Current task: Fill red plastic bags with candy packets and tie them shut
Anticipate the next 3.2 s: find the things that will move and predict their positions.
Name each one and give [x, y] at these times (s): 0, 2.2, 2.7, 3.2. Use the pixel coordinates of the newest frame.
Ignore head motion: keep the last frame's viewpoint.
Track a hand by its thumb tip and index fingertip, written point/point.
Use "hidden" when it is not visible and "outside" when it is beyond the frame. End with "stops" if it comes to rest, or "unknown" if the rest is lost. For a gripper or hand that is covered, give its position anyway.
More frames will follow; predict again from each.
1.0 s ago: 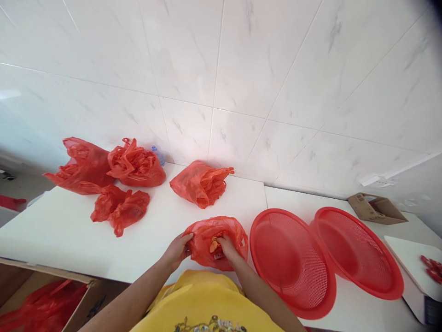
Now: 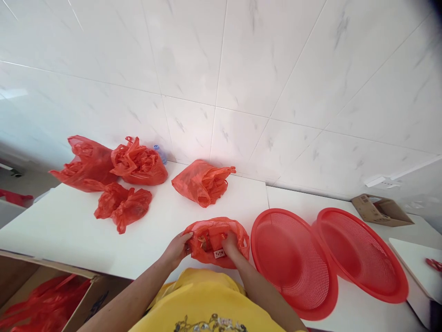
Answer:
right hand: [220, 233]/[223, 236] [218, 242]/[222, 247] [221, 240]/[223, 245] [217, 243]/[221, 245]

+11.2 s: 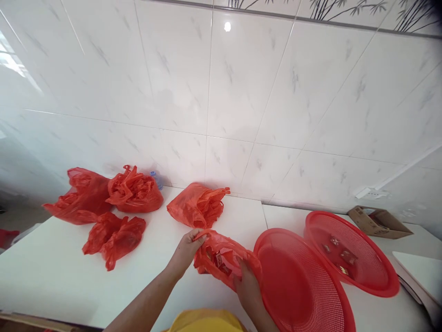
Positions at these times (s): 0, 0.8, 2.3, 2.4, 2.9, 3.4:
red plastic bag with candy packets: [225, 260] [214, 267] stops
left hand: [208, 235]/[208, 242] [201, 240]/[205, 241] [194, 244]/[199, 241] [195, 240]/[200, 238] [190, 238]/[189, 234] [184, 247]/[182, 227]
right hand: [236, 276]/[236, 255] [234, 275]/[231, 269] [235, 282]/[240, 269] [236, 277]/[242, 265] [244, 267]/[243, 259] unknown

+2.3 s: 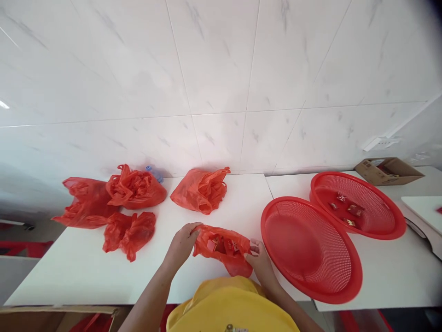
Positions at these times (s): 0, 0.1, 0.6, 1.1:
left hand: [199, 229]/[204, 225] [198, 226]/[204, 222] [193, 224]/[193, 220] [189, 233]/[185, 215]
right hand: [245, 253]/[249, 240] [246, 249]/[251, 237] [251, 240]/[250, 233] unknown

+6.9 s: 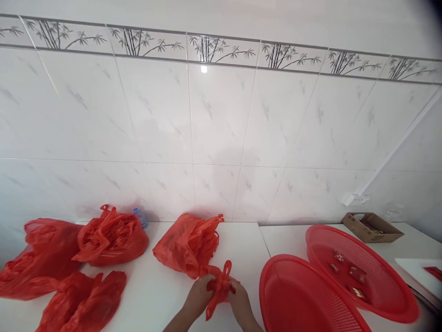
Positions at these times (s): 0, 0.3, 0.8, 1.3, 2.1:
left hand: [214, 292]/[216, 289] [202, 286]/[206, 283] [197, 283]/[203, 281] [198, 270]/[199, 272] [206, 262]/[203, 272]
right hand: [226, 289]/[224, 292] [228, 289]/[226, 287] [233, 285]/[233, 286] [235, 268]/[238, 273] [242, 254]/[224, 262]

